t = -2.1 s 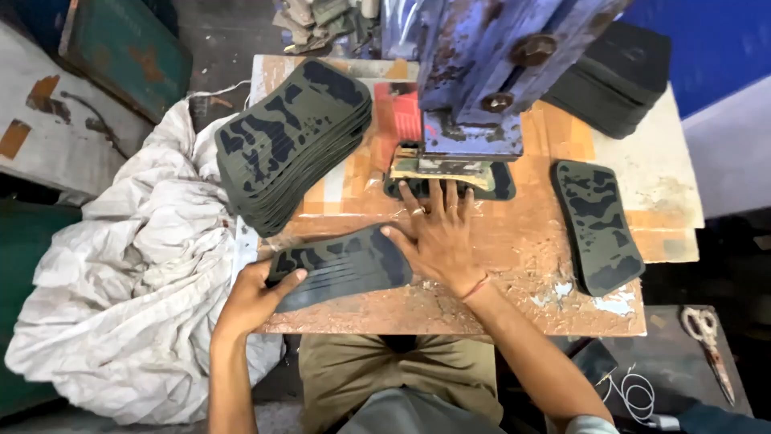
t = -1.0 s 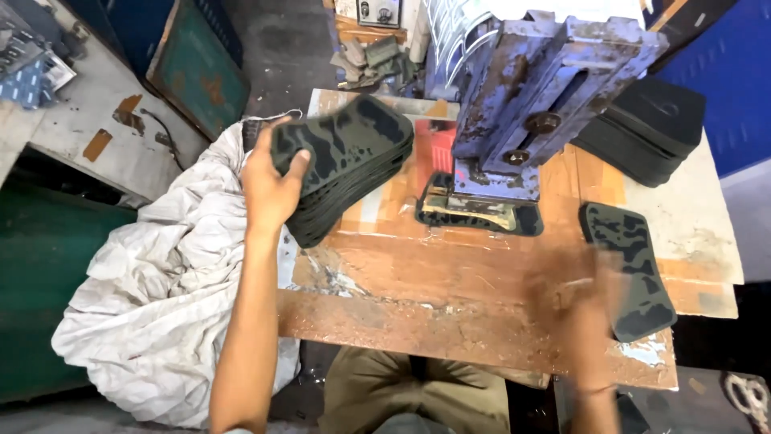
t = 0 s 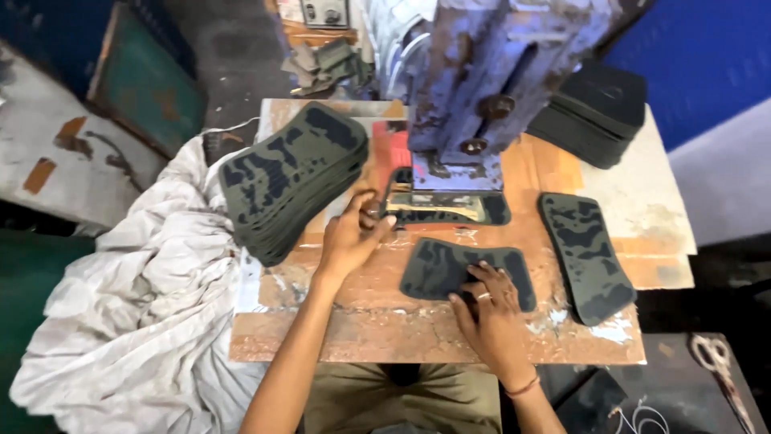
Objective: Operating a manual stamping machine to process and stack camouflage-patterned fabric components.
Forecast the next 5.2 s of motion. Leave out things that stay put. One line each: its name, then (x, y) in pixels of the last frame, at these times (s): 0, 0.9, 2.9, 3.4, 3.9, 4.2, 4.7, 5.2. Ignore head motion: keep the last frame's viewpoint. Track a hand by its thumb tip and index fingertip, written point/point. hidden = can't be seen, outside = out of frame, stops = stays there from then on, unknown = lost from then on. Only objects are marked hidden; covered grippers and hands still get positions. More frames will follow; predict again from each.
camouflage fabric piece: (446, 213) (332, 288) (278, 177) (278, 177) (278, 177) (278, 177) (278, 177) hidden
camouflage fabric piece: (466, 274) (441, 207) (452, 222) (417, 217) (324, 302) (337, 296) (338, 298) (290, 152)
camouflage fabric piece: (585, 256) (585, 256) hidden (443, 284) (447, 227) (440, 214) stops
left hand: (391, 222)/(375, 193) (296, 298)/(298, 300) (378, 248)/(360, 218) (382, 228)/(376, 209) (287, 318)/(288, 310) (297, 308)/(298, 304) (297, 313)/(297, 309) (256, 179)/(233, 146)
right hand: (454, 298)/(466, 288) (388, 263)/(400, 212) unknown

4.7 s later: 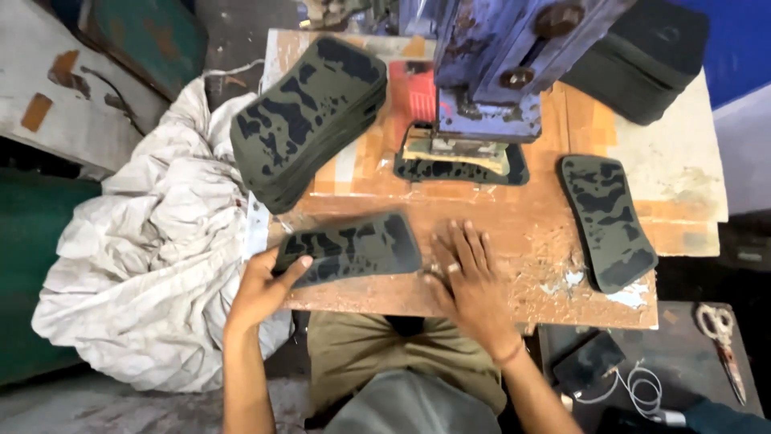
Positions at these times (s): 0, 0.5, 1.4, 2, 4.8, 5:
camouflage fabric piece: (349, 248) (303, 85) (307, 116) (307, 116) hidden hidden
camouflage fabric piece: (607, 222) (607, 222) (644, 216) (556, 252) (481, 183) (481, 183)
camouflage fabric piece: hidden hidden hidden (639, 233) (561, 223) (515, 252)
left hand: (307, 261)/(307, 257) (265, 114)/(239, 73) (351, 237)/(338, 210) (423, 175)/(415, 144) (363, 230)/(348, 199) (394, 203)/(380, 173)
right hand: (428, 278)/(435, 237) (433, 277)/(441, 244) (596, 232)/(600, 228) (496, 266)/(507, 263) (549, 266)/(558, 255) (481, 280)/(492, 272)

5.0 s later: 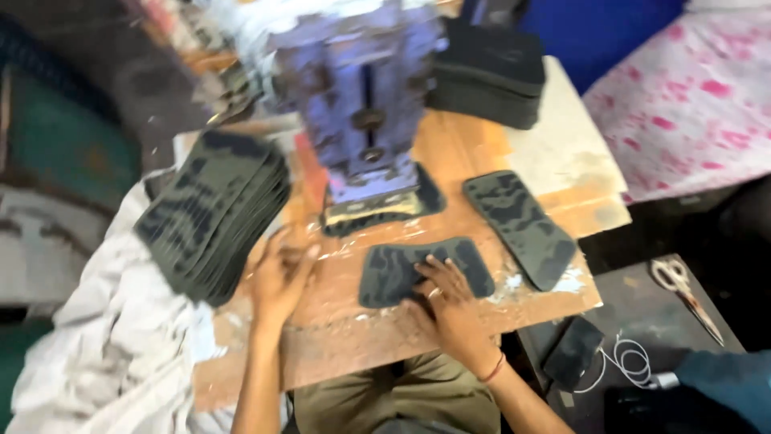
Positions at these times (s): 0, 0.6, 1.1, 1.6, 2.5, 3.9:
camouflage fabric piece: (383, 215) (292, 287) (284, 316) (279, 313) (175, 201) (175, 201)
camouflage fabric piece: (424, 270) (400, 273) (360, 210) (360, 213) (360, 213) (281, 311)
camouflage fabric piece: (520, 228) (520, 228) (520, 228) (520, 228) (504, 215) (357, 212)
left hand: (314, 254)/(293, 229) (260, 330)/(254, 297) (252, 332)/(253, 333) (247, 332)/(246, 330) (240, 296)/(219, 281) (257, 327)/(260, 327)
right hand: (410, 304)/(419, 292) (370, 359)/(374, 301) (318, 275)/(324, 224) (367, 322)/(362, 281) (497, 231)/(503, 222) (327, 270)/(329, 217)

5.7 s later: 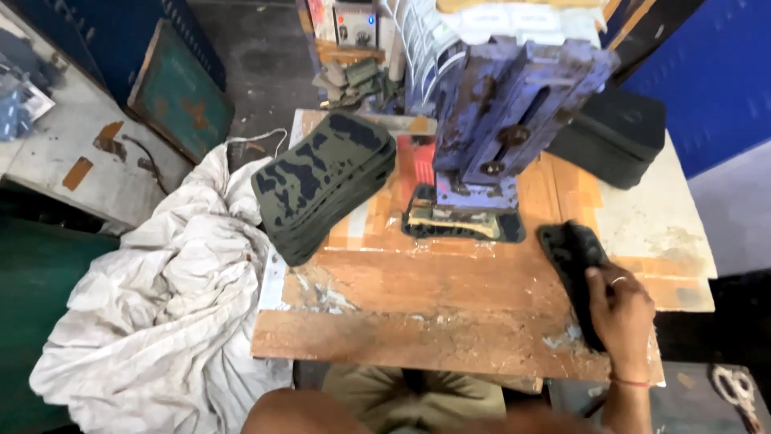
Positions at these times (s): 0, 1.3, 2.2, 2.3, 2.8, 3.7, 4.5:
camouflage fabric piece: (464, 227) (350, 307) (312, 168) (311, 171) (310, 190) stops
camouflage fabric piece: (587, 268) (458, 233) (453, 241) (453, 241) (453, 241) (437, 266) (352, 315)
camouflage fabric piece: hidden (579, 293) (579, 293) (579, 293) (573, 283) (477, 309) (453, 240)
left hand: outside/(542, 309) (306, 326)/(309, 324) (275, 189)/(261, 162) (270, 200)/(236, 165) (363, 307)/(358, 287) (386, 287)/(383, 255) (316, 327)/(317, 325)
right hand: (583, 280)/(589, 273) (402, 285)/(418, 238) (440, 350)/(445, 315) (485, 331)/(501, 296) (563, 290)/(573, 279) (424, 371)/(443, 322) (407, 306)/(420, 261)

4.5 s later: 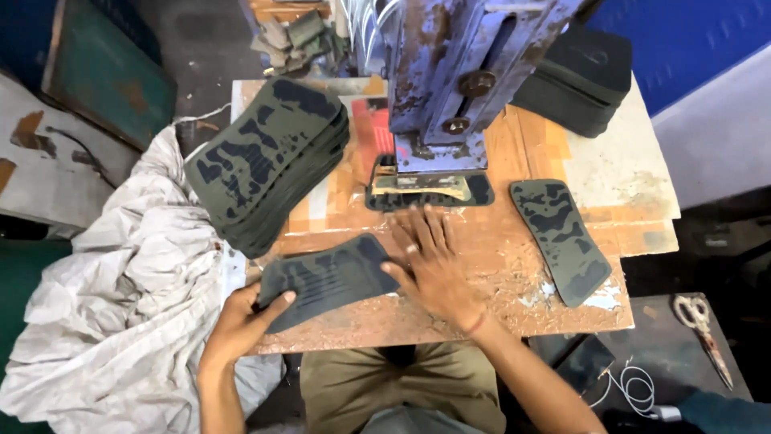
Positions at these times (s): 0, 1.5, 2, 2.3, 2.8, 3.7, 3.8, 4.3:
camouflage fabric piece: (328, 281) (262, 148) (262, 148) (262, 148) (262, 148) (262, 148) (262, 148) hidden
camouflage fabric piece: (430, 194) (430, 194) (431, 188) (306, 286) (325, 282) (316, 278) (314, 280) (279, 174)
camouflage fabric piece: (560, 241) (450, 254) (447, 253) (438, 214) (429, 193) (422, 195) stops
thick stack of dark fabric pieces: (575, 82) (575, 82) (575, 82) (575, 82) (575, 82) (581, 90) (585, 98) (593, 140)
black fabric piece: hidden hidden hidden hidden hidden (577, 71) (578, 81) (588, 123)
left hand: (290, 298)/(292, 295) (343, 235)/(322, 207) (381, 208)/(375, 189) (264, 312)/(264, 294) (290, 292)/(288, 291) (276, 285)/(278, 274) (274, 285)/(275, 274) (240, 207)/(229, 197)
right hand: (384, 269)/(396, 220) (429, 277)/(439, 266) (413, 298)/(423, 268) (392, 291)/(401, 236) (374, 250)/(386, 203) (598, 104)/(598, 100) (596, 116)/(596, 108) (598, 157)/(600, 141)

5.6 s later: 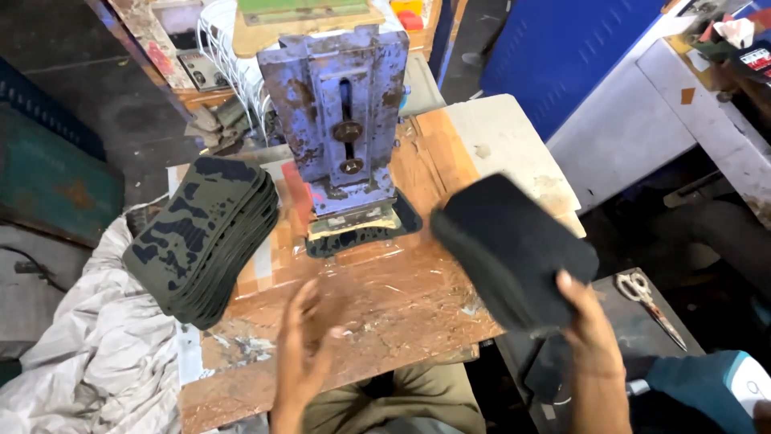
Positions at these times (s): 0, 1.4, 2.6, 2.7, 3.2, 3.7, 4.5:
thick stack of dark fabric pieces: (512, 253) (372, 382) (506, 176) (503, 171) (504, 175) (490, 176) (490, 176)
black fabric piece: (520, 241) (372, 399) (513, 161) (510, 158) (505, 164) (508, 155) outside
left hand: (340, 328)/(306, 283) outside/(299, 400) (322, 333)/(310, 313) (322, 333)/(311, 313) (322, 331)/(310, 314) (328, 324)/(319, 311) (318, 330)/(310, 313)
right hand: (564, 279)/(550, 254) (514, 300)/(430, 290) (550, 171)/(535, 171) (548, 168)/(543, 173) (497, 190)/(513, 157) (518, 179)/(520, 160) (485, 37)/(492, 1)

